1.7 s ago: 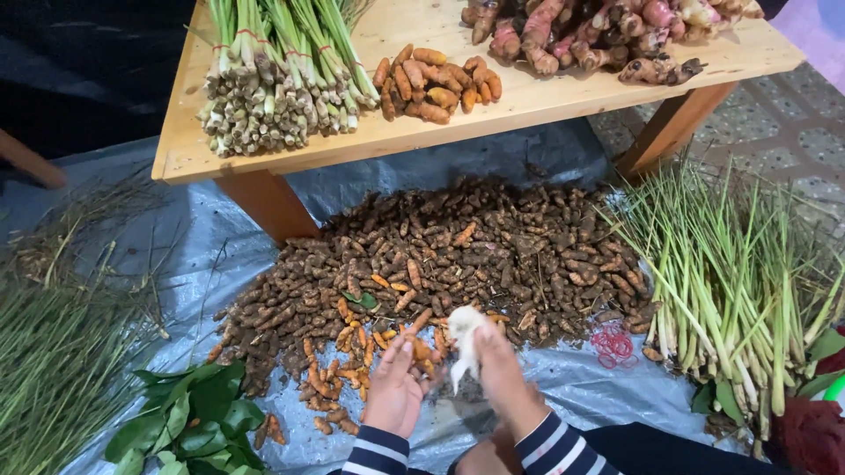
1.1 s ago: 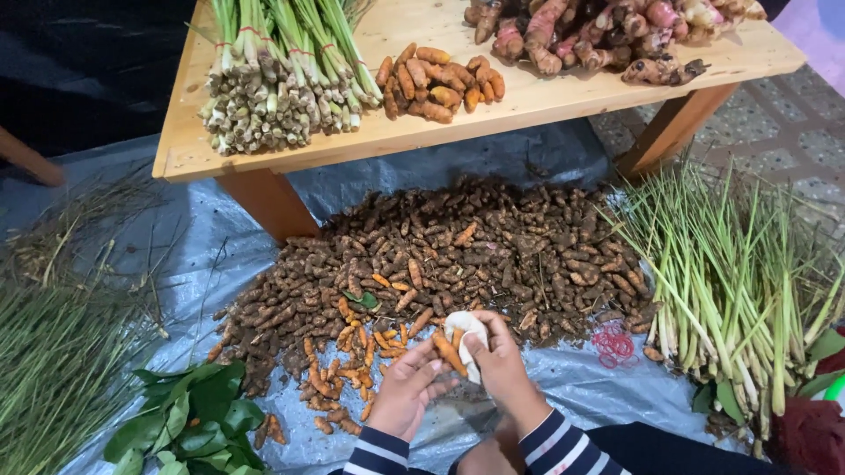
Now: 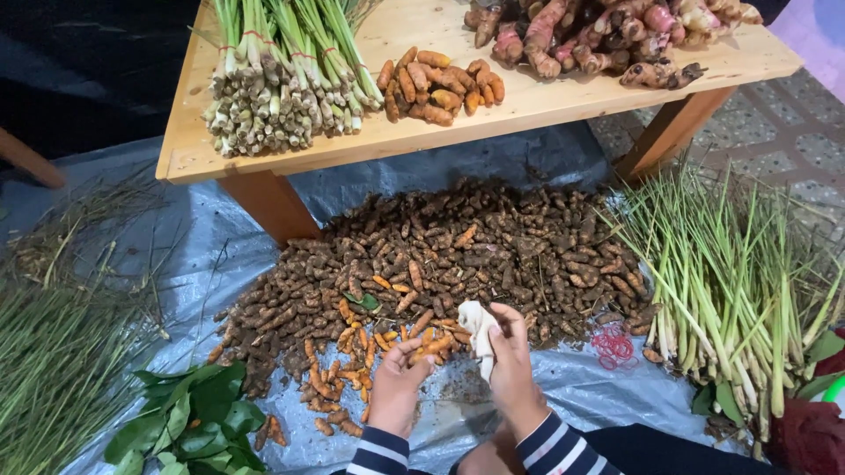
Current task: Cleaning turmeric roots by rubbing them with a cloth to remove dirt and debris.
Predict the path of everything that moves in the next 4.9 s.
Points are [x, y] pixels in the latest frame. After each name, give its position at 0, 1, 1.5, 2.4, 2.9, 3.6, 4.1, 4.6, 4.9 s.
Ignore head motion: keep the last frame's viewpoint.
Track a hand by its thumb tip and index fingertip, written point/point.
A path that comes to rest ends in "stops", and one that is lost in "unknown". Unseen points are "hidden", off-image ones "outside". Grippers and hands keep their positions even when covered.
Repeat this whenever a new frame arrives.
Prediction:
white cloth: [478, 332] [454, 349] [441, 353] [467, 341] [442, 359] [494, 320] [486, 335] [474, 358] [470, 363]
orange turmeric root: [430, 350] [438, 349] [428, 360] [434, 342] [426, 364] [446, 348] [439, 342] [465, 345] [464, 344]
left hand: [429, 364]/[423, 343] [438, 373]/[435, 343] [444, 375]/[439, 352] [438, 364]/[428, 335] [419, 354]/[426, 346] [435, 364]/[430, 346] [425, 360]/[421, 344] [419, 354]/[429, 363] [466, 385]/[462, 368]
right hand: [489, 332]/[487, 308] [462, 347]/[451, 340] [443, 358]/[437, 347] [474, 334]/[463, 328] [457, 364]/[444, 345] [495, 320]/[486, 301] [508, 319]/[489, 307] [480, 333]/[463, 332] [485, 333]/[466, 326]

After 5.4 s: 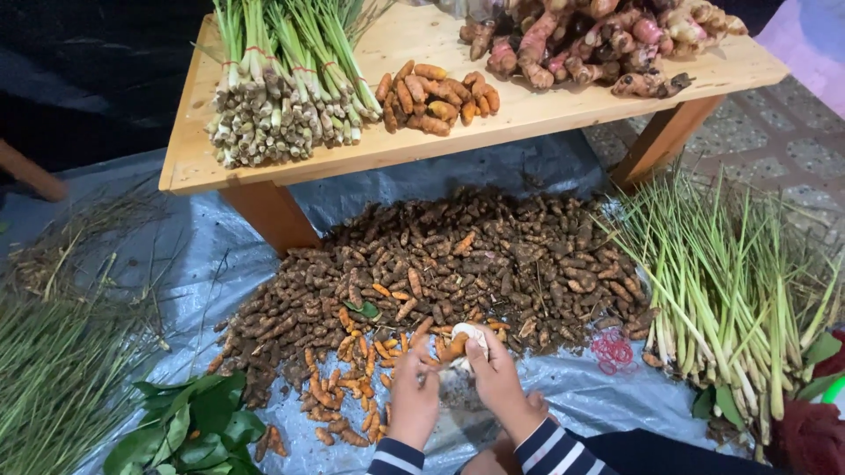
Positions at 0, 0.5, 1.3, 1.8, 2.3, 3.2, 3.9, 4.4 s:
white cloth: [469, 339] [467, 340] [481, 327] [468, 338] [467, 337] [434, 365] [460, 352] [471, 343]
orange turmeric root: [453, 348] [447, 360] [455, 355] [450, 357] [450, 355] [424, 351] [440, 354] [435, 358]
left hand: [432, 371]/[433, 343] [439, 365]/[437, 354] [438, 364]/[440, 362] [440, 364]/[440, 360] [438, 366]/[436, 349] [414, 355]/[421, 328] [435, 364]/[435, 343] [431, 363]/[428, 328]
right hand: [470, 344]/[463, 327] [481, 335]/[463, 326] [490, 328]/[478, 313] [471, 332]/[460, 327] [479, 330]/[469, 318] [448, 370]/[440, 358] [458, 356]/[452, 338] [471, 339]/[470, 330]

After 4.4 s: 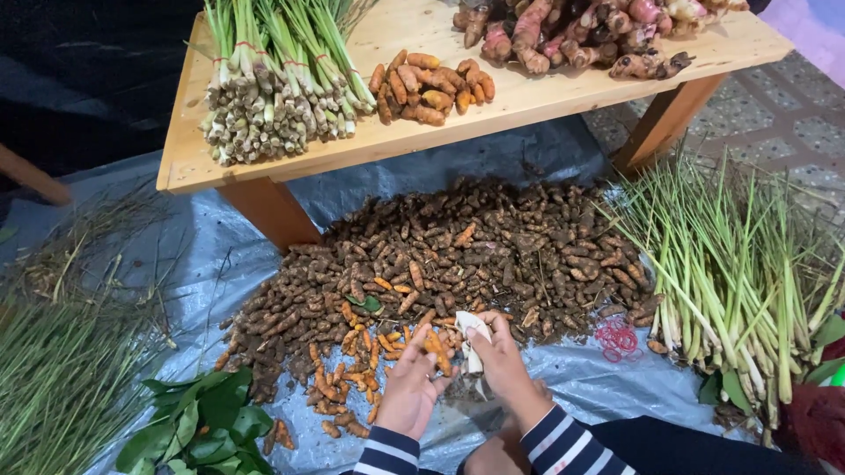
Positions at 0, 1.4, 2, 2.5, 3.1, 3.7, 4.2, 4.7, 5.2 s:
white cloth: [473, 335] [441, 345] [439, 347] [475, 333] [467, 328] [462, 351] [503, 140] [479, 51] [490, 154]
orange turmeric root: [437, 351] [430, 354] [429, 354] [437, 347] [437, 338] [432, 339] [475, 102] [453, 49] [445, 66]
left hand: [432, 356]/[429, 321] [437, 367]/[418, 338] [453, 370]/[440, 337] [421, 351]/[426, 333] [422, 352]/[425, 340] [420, 350]/[424, 343] [430, 343]/[436, 349] [437, 347]/[449, 340] [432, 343]/[446, 355]
right hand: [473, 331]/[472, 322] [448, 356]/[448, 349] [448, 353]/[435, 334] [490, 333]/[472, 305] [469, 327]/[464, 299] [449, 357]/[452, 341] [491, 135]/[499, 122] [467, 58]/[484, 53] [481, 149]/[487, 124]

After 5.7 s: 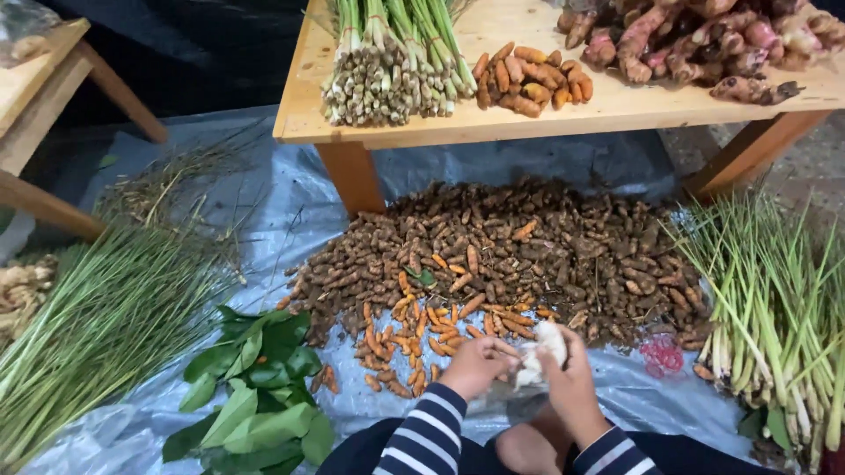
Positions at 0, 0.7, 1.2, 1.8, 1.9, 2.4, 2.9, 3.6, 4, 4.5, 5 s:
white cloth: [543, 351] [549, 353] [546, 349] [548, 346] [548, 346] [562, 350] [559, 345] [513, 319] [570, 314] [537, 316] [506, 315]
orange turmeric root: hidden hidden hidden hidden hidden hidden hidden [481, 326] [487, 316] [488, 328] [497, 334]
left hand: [507, 362]/[509, 355] [349, 342]/[355, 335] [394, 322]/[400, 306] [436, 323]/[433, 320] [440, 325]/[436, 317] [464, 334]/[456, 333] [497, 339]/[485, 314] [493, 337]/[497, 341] [465, 319]/[479, 312] [482, 321]/[487, 294] [510, 355]/[511, 318]
right hand: [546, 355]/[553, 329] [558, 342]/[550, 335] [549, 348]/[557, 323] [551, 346]/[555, 323] [551, 346]/[555, 322] [583, 339]/[574, 328] [580, 335]/[571, 325] [524, 335]/[521, 316] [599, 299]/[574, 288] [541, 305]/[538, 285] [522, 326]/[513, 296]

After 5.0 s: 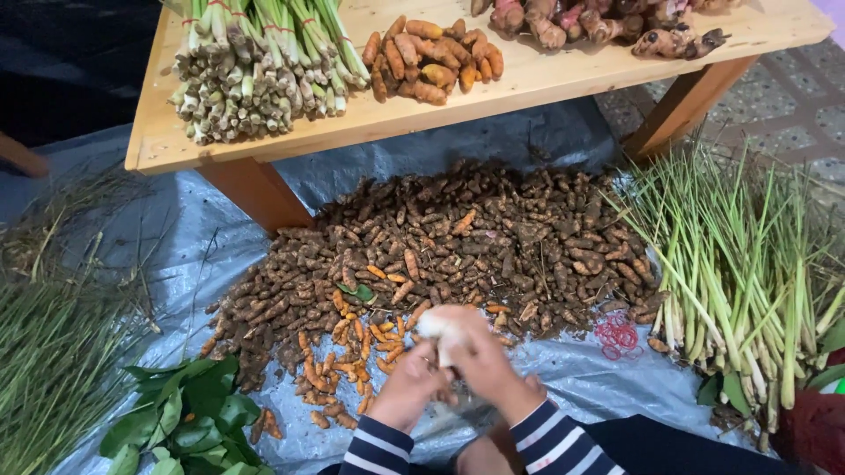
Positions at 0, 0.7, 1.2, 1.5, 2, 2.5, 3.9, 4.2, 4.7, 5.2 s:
white cloth: [440, 331] [468, 316] [442, 332] [419, 334] [446, 362] [432, 342] [498, 320] [445, 347] [483, 323] [493, 326]
orange turmeric root: [433, 354] [429, 350] [428, 341] [436, 350] [449, 365] [447, 353] [442, 341] [430, 345] [443, 345] [438, 348]
left hand: [449, 376]/[448, 332] [439, 367]/[419, 304] [426, 346]/[429, 321] [413, 339]/[432, 316] [427, 345]/[431, 337] [400, 342]/[409, 320] [430, 351]/[426, 326] [431, 353]/[430, 329] [443, 364]/[428, 320] [435, 356]/[431, 322]
right hand: [458, 341]/[444, 309] [477, 323]/[466, 296] [453, 338]/[444, 310] [431, 352]/[423, 323] [450, 335]/[432, 342] [455, 329]/[437, 332] [523, 303]/[496, 292] [452, 354]/[441, 315] [485, 327]/[479, 289] [509, 309]/[484, 295]

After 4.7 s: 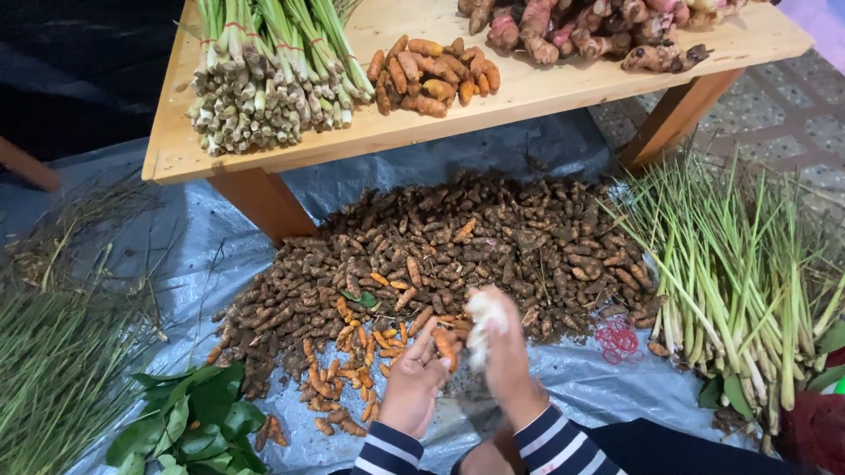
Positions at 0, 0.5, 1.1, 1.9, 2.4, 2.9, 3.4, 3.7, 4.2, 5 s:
white cloth: [483, 325] [493, 328] [487, 333] [484, 310] [484, 323] [493, 327] [452, 363] [498, 325] [464, 352] [462, 352]
orange turmeric root: [445, 347] [440, 349] [426, 339] [436, 341] [436, 339] [432, 342] [443, 351] [432, 340] [454, 359] [436, 349]
left hand: [446, 365]/[430, 323] [438, 357]/[433, 325] [420, 346]/[415, 316] [436, 358]/[430, 326] [429, 353]/[429, 333] [429, 352]/[428, 330] [448, 362]/[447, 343] [430, 347]/[428, 319] [452, 378]/[459, 341] [430, 350]/[430, 337]
right hand: [486, 328]/[479, 292] [508, 312]/[484, 299] [507, 311]/[472, 301] [500, 311]/[493, 292] [527, 311]/[479, 302] [497, 323]/[498, 295] [463, 336]/[456, 330] [522, 302]/[485, 292] [469, 333]/[455, 319] [473, 336]/[463, 325]

